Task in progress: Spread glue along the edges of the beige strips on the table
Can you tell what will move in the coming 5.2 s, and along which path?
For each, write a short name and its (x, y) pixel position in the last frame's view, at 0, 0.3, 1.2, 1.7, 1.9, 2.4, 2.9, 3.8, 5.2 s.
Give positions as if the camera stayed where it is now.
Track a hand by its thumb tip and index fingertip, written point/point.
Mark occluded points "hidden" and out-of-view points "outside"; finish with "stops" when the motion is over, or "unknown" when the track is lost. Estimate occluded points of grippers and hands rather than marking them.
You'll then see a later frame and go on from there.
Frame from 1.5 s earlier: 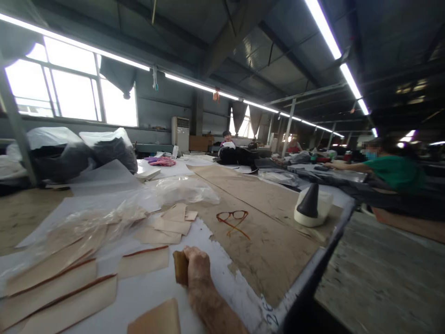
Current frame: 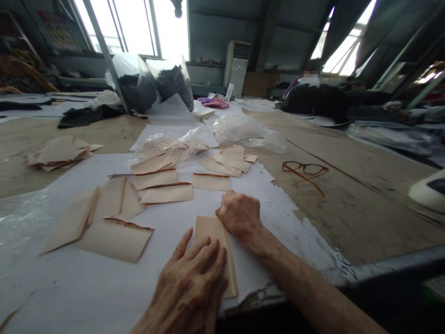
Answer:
brown glue scraper card: (218, 212) (233, 206) (228, 248) (229, 249) (232, 289) (229, 275) (239, 253) (232, 201) hidden
beige strip: (215, 254) (215, 254) (215, 254) (215, 254) (215, 254) (215, 254) (215, 254) (213, 255) (221, 241)
left hand: (220, 275)/(231, 255) (221, 277)/(233, 257) (216, 279)/(229, 253) (216, 275)/(228, 252) (214, 272)/(227, 252) (215, 272)/(229, 253) (212, 275)/(231, 251) (214, 242)/(209, 213) (220, 248)/(207, 235)
right hand: (227, 198)/(228, 203) (241, 188)/(241, 194) (236, 222)/(239, 229) (241, 228)/(242, 235) (243, 268)/(242, 277) (248, 249)/(247, 261) (246, 223)/(246, 235) (242, 184)/(240, 188) unknown

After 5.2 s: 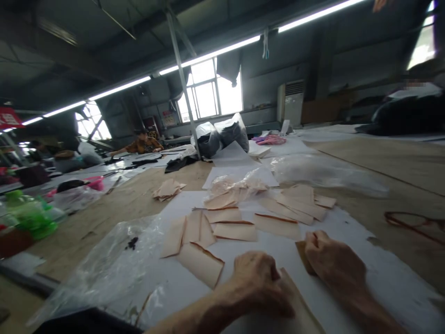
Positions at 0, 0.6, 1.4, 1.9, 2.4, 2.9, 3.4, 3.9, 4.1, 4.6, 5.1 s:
brown glue scraper card: hidden hidden hidden (306, 260) (307, 253) (328, 244) (321, 264) (317, 312) (315, 310) (308, 278) (308, 296)
beige strip: (296, 306) (207, 228) (180, 198) (169, 186) stops
beige strip with brown edge: (277, 226) (277, 226) (277, 226) (277, 226) (281, 228) (309, 270) (284, 299) (270, 295) (265, 298) stops
left hand: (295, 313)/(277, 290) (195, 207)/(196, 210) unknown

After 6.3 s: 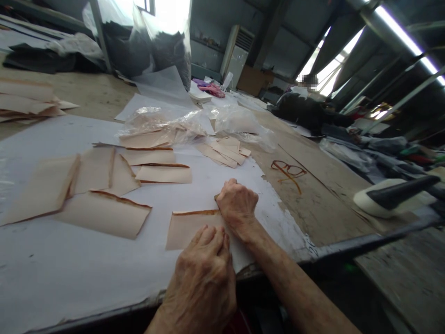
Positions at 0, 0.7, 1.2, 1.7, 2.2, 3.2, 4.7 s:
brown glue scraper card: (217, 199) (232, 192) (214, 196) (227, 204) (213, 185) (229, 194) (226, 208)
left hand: (226, 259)/(234, 240) (226, 257)/(233, 247) (225, 262)/(231, 252) (223, 260)/(230, 255) (223, 259)/(230, 249) (223, 257)/(230, 239) (223, 257)/(229, 251)
right hand: (228, 186)/(230, 190) (242, 174)/(240, 181) (225, 181)/(226, 186) (238, 180)/(237, 187) (227, 172)/(227, 177) (240, 177)/(233, 186) (237, 184)/(234, 192)

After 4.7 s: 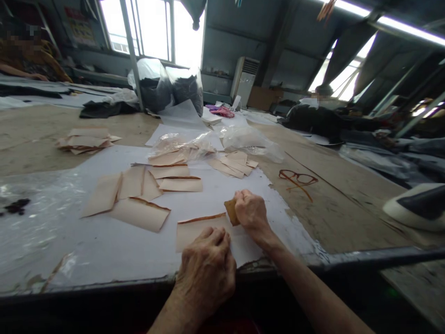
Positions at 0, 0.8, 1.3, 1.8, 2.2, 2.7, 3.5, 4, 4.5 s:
brown glue scraper card: (232, 212) (222, 208) (216, 206) (230, 195) (216, 208) (225, 191) (216, 198) (213, 208) (225, 195)
left hand: (226, 250)/(232, 247) (225, 254)/(233, 251) (225, 257)/(231, 254) (225, 256)/(232, 253) (226, 258)/(233, 253) (225, 255)/(231, 252) (224, 258)/(230, 256) (226, 260)/(231, 258) (224, 257)/(231, 254)

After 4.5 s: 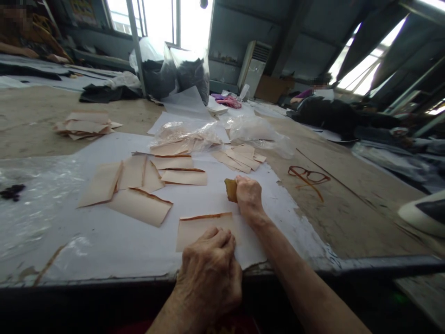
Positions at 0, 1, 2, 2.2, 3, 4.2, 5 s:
brown glue scraper card: (232, 190) (235, 200) (215, 197) (228, 189) (239, 197) (253, 204) (236, 214)
left hand: (230, 257)/(237, 255) (228, 257)/(236, 255) (229, 259)/(239, 246) (228, 259)/(238, 251) (227, 260)/(239, 249) (225, 263)/(235, 261) (229, 266)/(229, 236)
right hand: (240, 175)/(234, 185) (245, 184)/(241, 193) (224, 182)/(224, 187) (237, 174)/(235, 182) (246, 178)/(244, 185) (250, 183)/(253, 190) (240, 191)/(242, 198)

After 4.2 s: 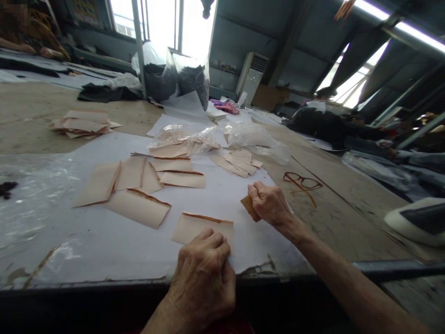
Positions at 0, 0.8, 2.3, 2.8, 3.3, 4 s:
brown glue scraper card: (250, 208) (234, 217) (225, 218) (213, 208) (222, 217) (221, 194)
beige strip with brown edge: (204, 232) (209, 237) (209, 243) stops
left hand: (223, 265)/(233, 264) (227, 268)/(227, 239) (225, 264)/(229, 242) stops
right hand: (248, 187)/(250, 194) (238, 194)/(240, 202) (233, 193)/(234, 201) (223, 192)/(224, 199) (230, 192)/(231, 199) (232, 178)/(230, 184)

